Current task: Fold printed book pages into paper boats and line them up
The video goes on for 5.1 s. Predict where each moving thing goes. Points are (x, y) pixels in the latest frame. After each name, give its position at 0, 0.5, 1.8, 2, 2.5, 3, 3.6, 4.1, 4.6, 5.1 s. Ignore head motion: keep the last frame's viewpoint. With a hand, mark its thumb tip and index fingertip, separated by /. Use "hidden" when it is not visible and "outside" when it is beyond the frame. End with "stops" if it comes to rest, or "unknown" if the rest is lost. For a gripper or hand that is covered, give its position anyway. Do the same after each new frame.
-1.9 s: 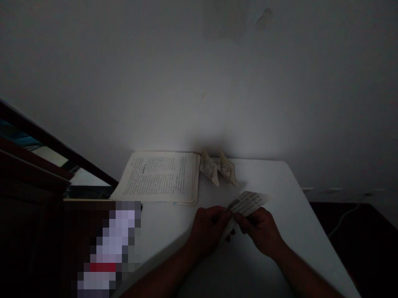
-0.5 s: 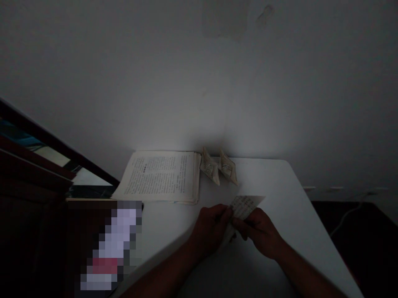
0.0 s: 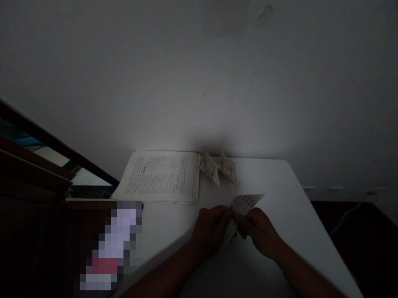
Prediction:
printed paper boat: (239, 214) (237, 218) (237, 218) (237, 218) (238, 219) (238, 219) (239, 217) (237, 215) (236, 205) (236, 204)
left hand: (233, 211)/(238, 225) (231, 211)/(232, 225) (229, 208)/(229, 221) (229, 207)/(224, 223) (228, 209)/(224, 224) (231, 210)/(233, 218) (231, 214)/(229, 212) (232, 211)/(234, 215) (230, 210)/(229, 208) (236, 223)/(229, 204)
right hand: (235, 217)/(243, 239) (235, 219)/(244, 241) (238, 218)/(243, 234) (238, 218)/(244, 233) (238, 220)/(245, 236) (237, 220)/(243, 236) (240, 212)/(243, 227) (242, 213)/(244, 228) (241, 214)/(238, 224) (240, 213)/(239, 223)

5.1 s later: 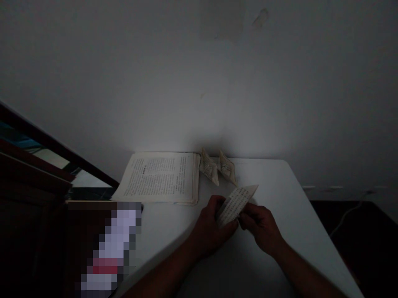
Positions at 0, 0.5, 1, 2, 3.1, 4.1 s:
printed paper boat: (235, 204) (234, 202) (236, 209) (240, 216) (234, 212) (233, 214)
left hand: (236, 223)/(228, 205) (227, 213)/(229, 207) (227, 213)/(235, 216) (230, 210)/(242, 210) (224, 203)/(236, 199) (226, 204)/(239, 203)
right hand: (239, 213)/(238, 223) (236, 213)/(244, 226) (234, 213)/(238, 223) (237, 217)/(228, 219) (238, 215)/(236, 210) (237, 217)/(230, 217)

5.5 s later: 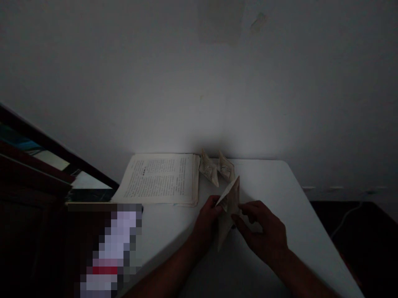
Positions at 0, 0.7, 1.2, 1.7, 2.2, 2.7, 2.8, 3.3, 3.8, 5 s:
printed paper boat: (228, 210) (234, 208) (214, 192) (214, 185) (243, 168) (244, 171) stops
left hand: (223, 207)/(226, 203) (230, 212)/(233, 202) (210, 194)/(214, 189) (215, 197)/(220, 194) (231, 214)/(229, 199) (236, 222)/(234, 208) (236, 222)/(235, 208) (237, 223)/(235, 209) (231, 215)/(230, 211) (207, 202)/(207, 202)
right hand: (237, 216)/(239, 208) (245, 212)/(249, 208) (231, 227)/(235, 230) (238, 218)/(235, 219) (253, 202)/(252, 202) (252, 194)/(251, 197) (250, 194)/(251, 196) (249, 192)/(252, 195) (245, 199)/(255, 209) (230, 209)/(243, 222)

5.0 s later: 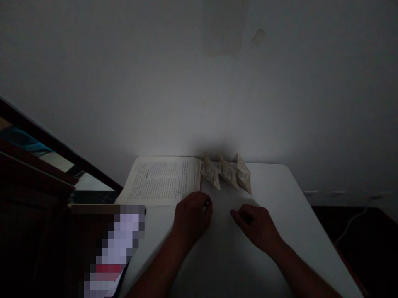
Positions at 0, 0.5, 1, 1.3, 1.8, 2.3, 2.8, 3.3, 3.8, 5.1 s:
left hand: (209, 205)/(209, 205) (195, 204)/(190, 197) (191, 206)/(192, 196) (191, 199)/(194, 200) (188, 204)/(190, 200) (192, 204)/(190, 197) (190, 201)/(191, 200) (189, 201)/(190, 200) (188, 199)/(190, 200) (192, 204)/(189, 199)

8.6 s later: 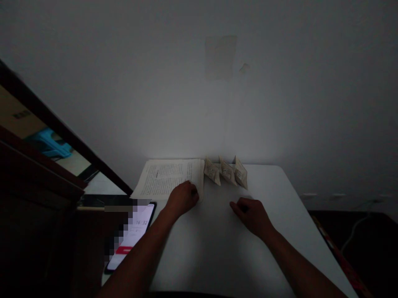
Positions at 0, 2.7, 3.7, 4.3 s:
flat printed book page: (169, 180) (241, 204) (235, 230) (236, 235)
left hand: (196, 194)/(196, 195) (252, 238)/(261, 237) (222, 209)/(215, 219) (221, 213)/(215, 224)
right hand: (232, 204)/(241, 215) (258, 195)/(242, 209) (240, 217)/(237, 203) (240, 216)/(239, 206)

